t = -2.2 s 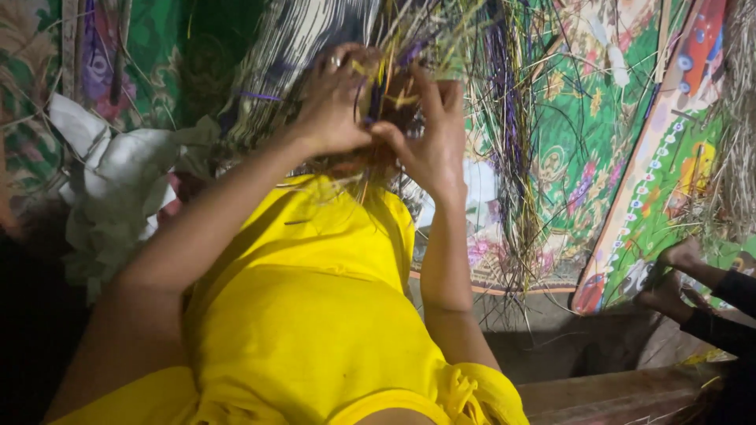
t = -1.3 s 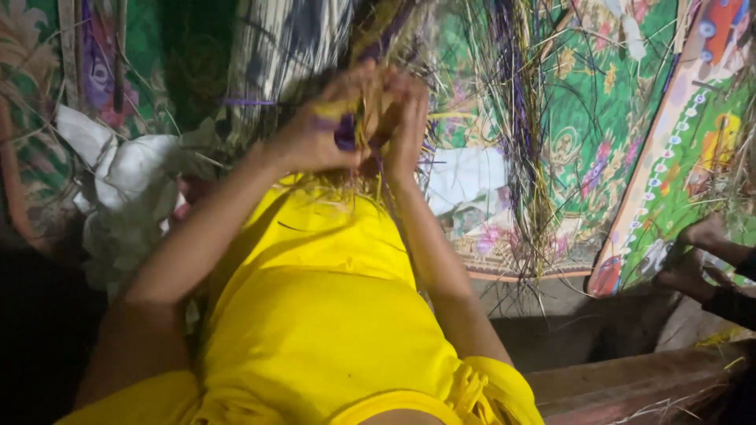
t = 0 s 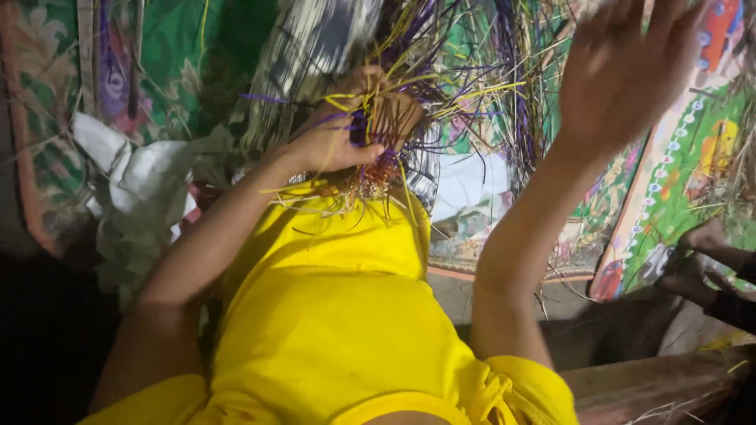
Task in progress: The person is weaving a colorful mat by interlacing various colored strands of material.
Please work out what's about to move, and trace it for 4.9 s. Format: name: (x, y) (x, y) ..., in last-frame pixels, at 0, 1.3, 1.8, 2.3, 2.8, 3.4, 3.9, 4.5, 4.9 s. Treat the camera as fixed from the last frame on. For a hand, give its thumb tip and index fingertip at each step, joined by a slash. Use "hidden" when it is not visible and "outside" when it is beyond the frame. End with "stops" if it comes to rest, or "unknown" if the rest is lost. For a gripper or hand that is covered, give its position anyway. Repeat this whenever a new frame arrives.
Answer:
left hand: (382, 158)/(371, 129) (381, 144)/(378, 130) (385, 144)/(388, 83) (402, 135)/(394, 94) (397, 145)/(396, 76) (397, 139)/(401, 109) (396, 133)/(404, 88) (403, 144)/(394, 87) (398, 141)/(401, 88)

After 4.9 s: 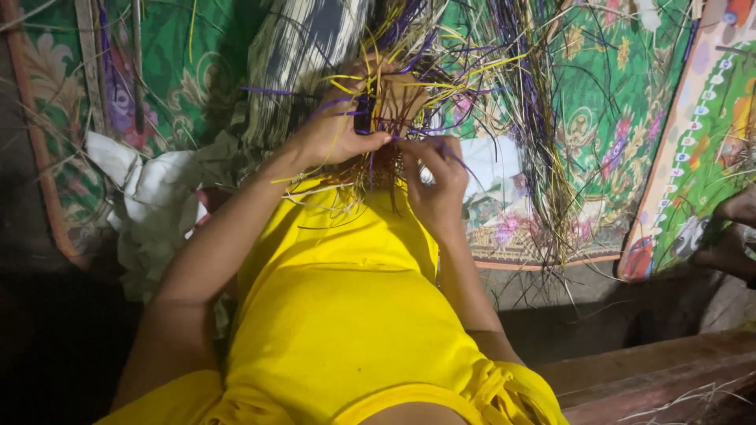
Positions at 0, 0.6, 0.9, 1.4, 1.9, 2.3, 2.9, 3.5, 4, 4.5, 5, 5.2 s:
colorful woven piece with loose strands around a brown form: (387, 124) (394, 125) (391, 121) (388, 122) (393, 120) (390, 117) (394, 117) (398, 122) (402, 122) (386, 118) (396, 119) (404, 120)
left hand: (393, 134)/(391, 81) (391, 133)/(395, 72) (392, 129)/(395, 68) (389, 141)/(385, 95) (402, 147)/(399, 88) (398, 136)/(396, 113) (393, 132)/(399, 103) (411, 130)/(399, 69) (404, 140)/(395, 74) (395, 136)/(400, 116) (396, 117)/(395, 95) (388, 93)/(390, 74)
right hand: (408, 154)/(397, 148) (406, 167)/(406, 151) (393, 161)/(403, 162) (400, 160)/(406, 149) (408, 141)/(403, 140) (469, 136)/(465, 130) (412, 127)/(405, 115) (393, 175)/(394, 169) (435, 126)/(436, 143) (427, 110)/(434, 99) (428, 140)/(436, 133) (427, 184)/(423, 177)

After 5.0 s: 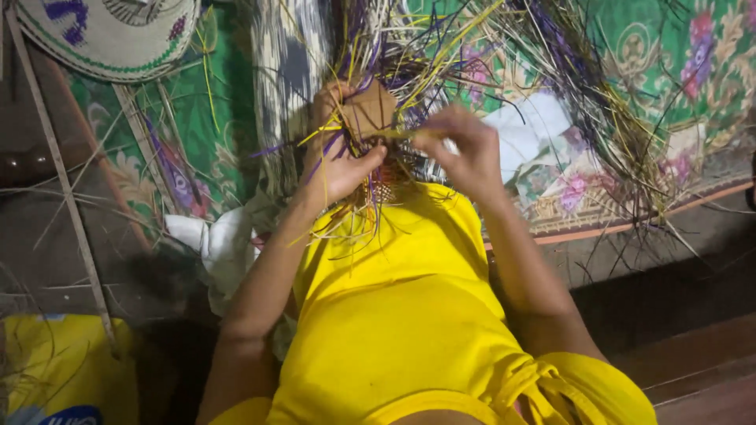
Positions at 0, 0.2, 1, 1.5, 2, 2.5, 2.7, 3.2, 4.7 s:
left hand: (369, 135)/(368, 111) (347, 120)/(354, 95) (382, 143)/(366, 105) (394, 146)/(362, 90) (395, 136)/(366, 99) (398, 128)/(339, 73) (402, 125)/(357, 88) (400, 126)/(354, 92) (393, 169)/(354, 160)
right hand: (407, 147)/(415, 137) (415, 192)/(412, 185) (409, 135)/(407, 135) (412, 180)/(416, 152) (459, 15)/(464, 30) (408, 151)/(408, 136) (407, 153)/(405, 152) (437, 142)/(439, 118) (407, 147)/(405, 143)

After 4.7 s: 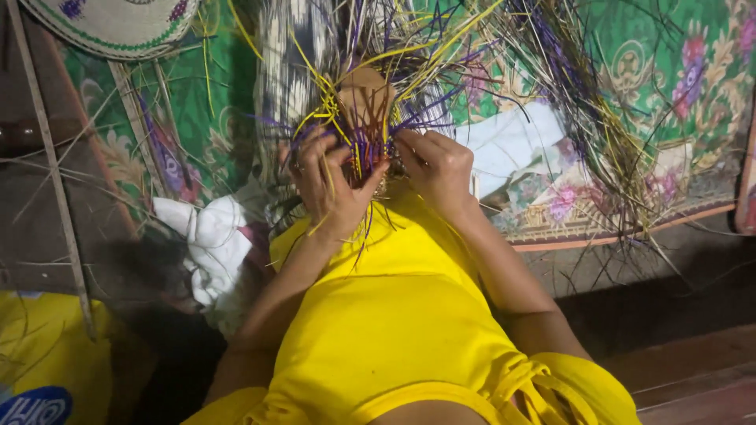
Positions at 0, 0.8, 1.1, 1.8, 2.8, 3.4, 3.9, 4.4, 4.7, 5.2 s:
colorful woven piece with loose strands around a brown form: (366, 130) (367, 127) (365, 126) (367, 124) (295, 168) (334, 146) (355, 133) (337, 138) (350, 135) (356, 134)
left hand: (385, 161)/(347, 149) (380, 167)/(379, 157) (377, 166)/(381, 165) (366, 166)/(378, 155) (307, 307)/(344, 301) (309, 229)/(308, 231) (333, 177)/(321, 163) (363, 173)/(353, 170) (382, 159)/(348, 158) (385, 162)/(348, 149)
right hand: (400, 141)/(399, 136) (393, 149)/(402, 156) (387, 137)/(384, 133) (452, 324)/(462, 327) (357, 265)/(356, 241) (389, 191)/(369, 182) (340, 222)/(342, 218) (339, 272)/(320, 266) (434, 156)/(431, 150) (410, 158)/(410, 156)

